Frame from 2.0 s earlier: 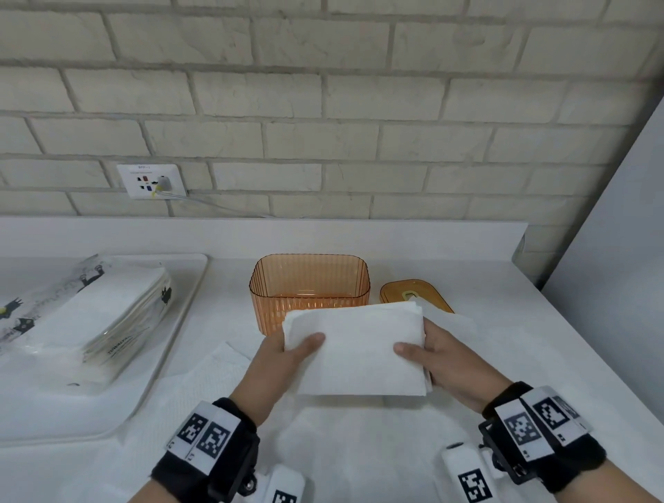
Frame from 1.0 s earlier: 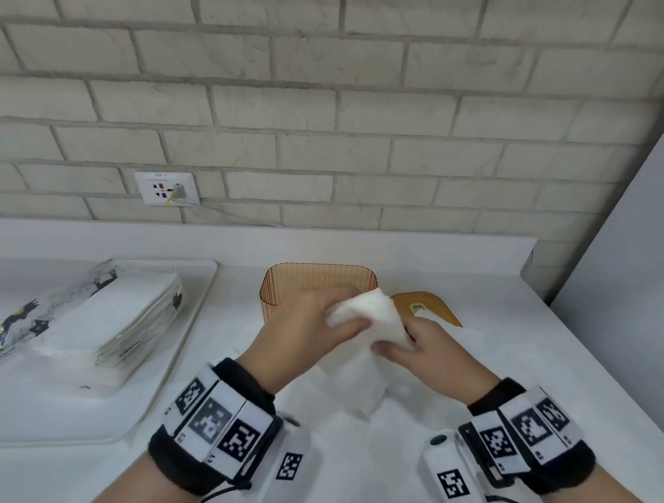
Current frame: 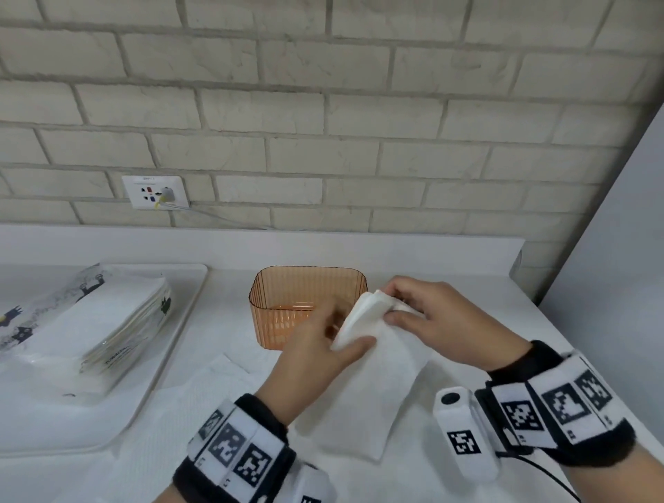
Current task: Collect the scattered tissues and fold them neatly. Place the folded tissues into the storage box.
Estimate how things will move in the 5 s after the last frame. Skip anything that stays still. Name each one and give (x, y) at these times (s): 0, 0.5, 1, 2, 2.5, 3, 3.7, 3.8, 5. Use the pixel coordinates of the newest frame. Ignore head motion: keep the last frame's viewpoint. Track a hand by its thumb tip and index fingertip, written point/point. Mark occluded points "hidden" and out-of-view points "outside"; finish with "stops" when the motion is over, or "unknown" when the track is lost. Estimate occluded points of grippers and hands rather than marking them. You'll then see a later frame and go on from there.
stack of white tissues: (368, 375) (354, 396) (350, 365) hidden hidden (339, 304) stops
stack of white tissues: hidden hidden hidden hidden hidden hidden (342, 389) (340, 389) (274, 343)
left hand: (374, 336)/(358, 317) (333, 381)/(326, 367) (308, 351)/(315, 344) unknown
right hand: (382, 312)/(377, 308) (395, 374)/(391, 355) (389, 358)/(381, 337) unknown

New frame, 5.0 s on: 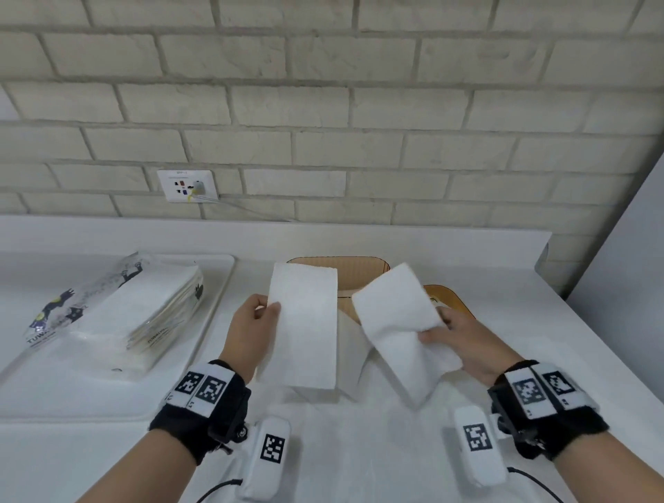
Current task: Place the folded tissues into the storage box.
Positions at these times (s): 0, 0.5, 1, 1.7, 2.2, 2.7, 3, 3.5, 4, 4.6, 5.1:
stack of white tissues: (303, 327) (319, 336) (307, 357) (277, 379) (216, 394) (83, 502) outside (42, 497) (57, 491) (62, 490) outside
left hand: (276, 302)/(279, 312) (290, 303)/(290, 311) (271, 345)/(282, 344) (250, 348)/(259, 330) (197, 392)/(213, 365) outside/(85, 477) outside/(85, 476) (33, 494)/(44, 464) (38, 490)/(60, 456) (24, 487)/(51, 455) (32, 486)/(62, 454)
right hand: (414, 335)/(408, 318) (358, 336)/(350, 320) (357, 264)/(348, 224) (301, 357)/(281, 341) (236, 356)/(240, 333) (288, 442)/(312, 414) (292, 415)/(299, 412) (212, 414)/(206, 395) (225, 427)/(190, 400) (59, 394)/(81, 365) (83, 451)/(110, 434)

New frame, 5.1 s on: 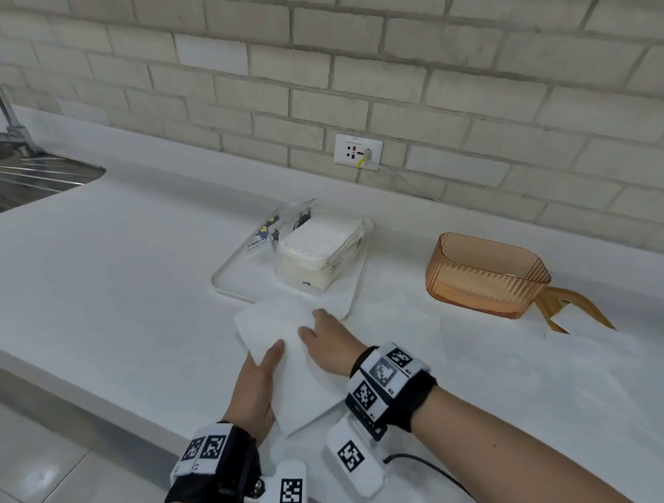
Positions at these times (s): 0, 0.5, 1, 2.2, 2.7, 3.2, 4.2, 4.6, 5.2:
stack of white tissues: (294, 361) (293, 355) (292, 355) (359, 294) (355, 297) (406, 312) (410, 309) (408, 330) (417, 332)
left hand: (281, 340)/(288, 328) (281, 340)/(283, 326) (280, 342)/(281, 328) (344, 284)/(347, 268) (333, 284)/(337, 273) (391, 290)/(403, 286) (379, 298)/(386, 289) (391, 295)/(400, 289) (393, 283)/(414, 289)
right hand: (309, 328)/(314, 325) (389, 328)/(390, 304) (422, 289)/(424, 282) (424, 307)/(419, 296) (479, 310)/(473, 299) (437, 309)/(447, 292) (453, 263)/(448, 267) (474, 235)/(469, 247) (431, 303)/(433, 271)

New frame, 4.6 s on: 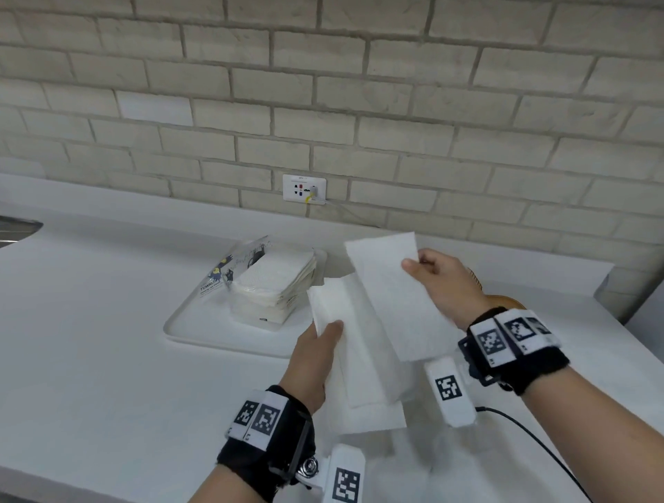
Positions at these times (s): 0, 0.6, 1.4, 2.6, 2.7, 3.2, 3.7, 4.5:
stack of white tissues: (358, 353) (367, 353) (278, 385) (264, 382) (277, 375) (399, 337) (437, 327) (429, 302)
left hand: (339, 321)/(348, 314) (339, 310)/(360, 313) (262, 368)/(259, 357) (248, 362)/(249, 352) (262, 353)/(262, 344) (376, 292)/(407, 302) (431, 299)/(432, 295) (428, 300)/(426, 299)
right hand: (403, 258)/(400, 270) (375, 324)/(375, 294) (364, 396)/(340, 381) (369, 380)/(370, 364) (376, 334)/(371, 322) (397, 306)/(400, 318) (446, 293)/(449, 289) (458, 329)/(468, 309)

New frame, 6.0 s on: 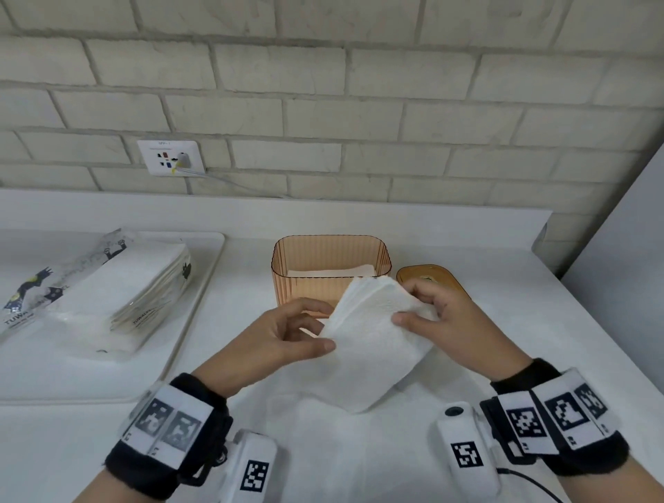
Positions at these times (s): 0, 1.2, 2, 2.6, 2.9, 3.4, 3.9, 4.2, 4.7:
stack of white tissues: (365, 342) (364, 344) (362, 347) (339, 319) (345, 348) (349, 354) (344, 346) (352, 319) (335, 304)
left hand: (336, 347)/(340, 314) (373, 351)/(367, 309) (370, 337)/(365, 304) (311, 344)/(307, 313) (317, 362)/(320, 339) (325, 375)/(325, 348) (351, 325)/(352, 309) (350, 315)/(353, 302) (324, 293)/(324, 275)
right hand: (389, 316)/(384, 305) (370, 331)/(368, 297) (359, 341)/(354, 311) (392, 332)/(380, 304) (390, 337)/(391, 321) (387, 359)/(380, 332) (364, 305)/(355, 289) (371, 308)/(372, 275) (369, 340)/(370, 315)

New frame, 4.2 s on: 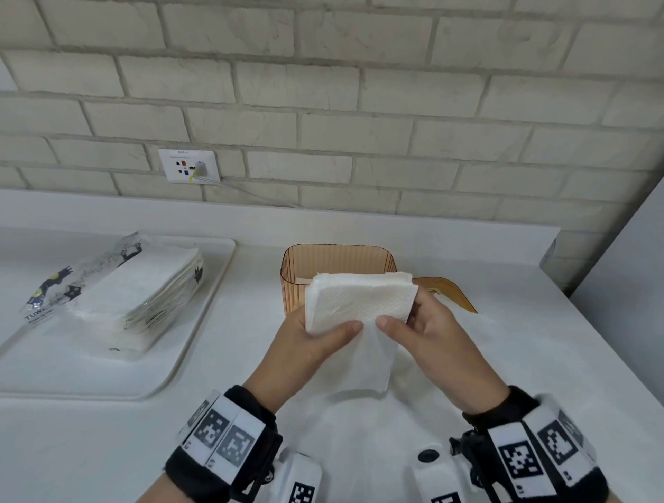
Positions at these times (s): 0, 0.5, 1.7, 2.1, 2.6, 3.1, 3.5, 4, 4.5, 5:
stack of white tissues: (358, 327) (342, 311) (356, 351) (357, 352) (356, 337) (353, 342) (354, 340) (356, 296) (341, 266) (331, 284)
left hand: (356, 322)/(359, 310) (332, 300)/(332, 283) (323, 353)/(326, 341) (331, 346)/(331, 329) (318, 327)/(328, 320) (317, 331)/(323, 331) (320, 326)/(322, 321) (296, 311)/(296, 312) (307, 398)/(304, 367) (310, 405)/(305, 365)
right hand: (377, 316)/(378, 284) (374, 348)/(376, 324) (396, 353)/(396, 331) (401, 339)/(401, 326) (389, 334)/(392, 299) (393, 342)/(399, 313) (389, 340)/(378, 323) (399, 297)/(390, 283) (368, 268)/(369, 262) (365, 263)/(364, 254)

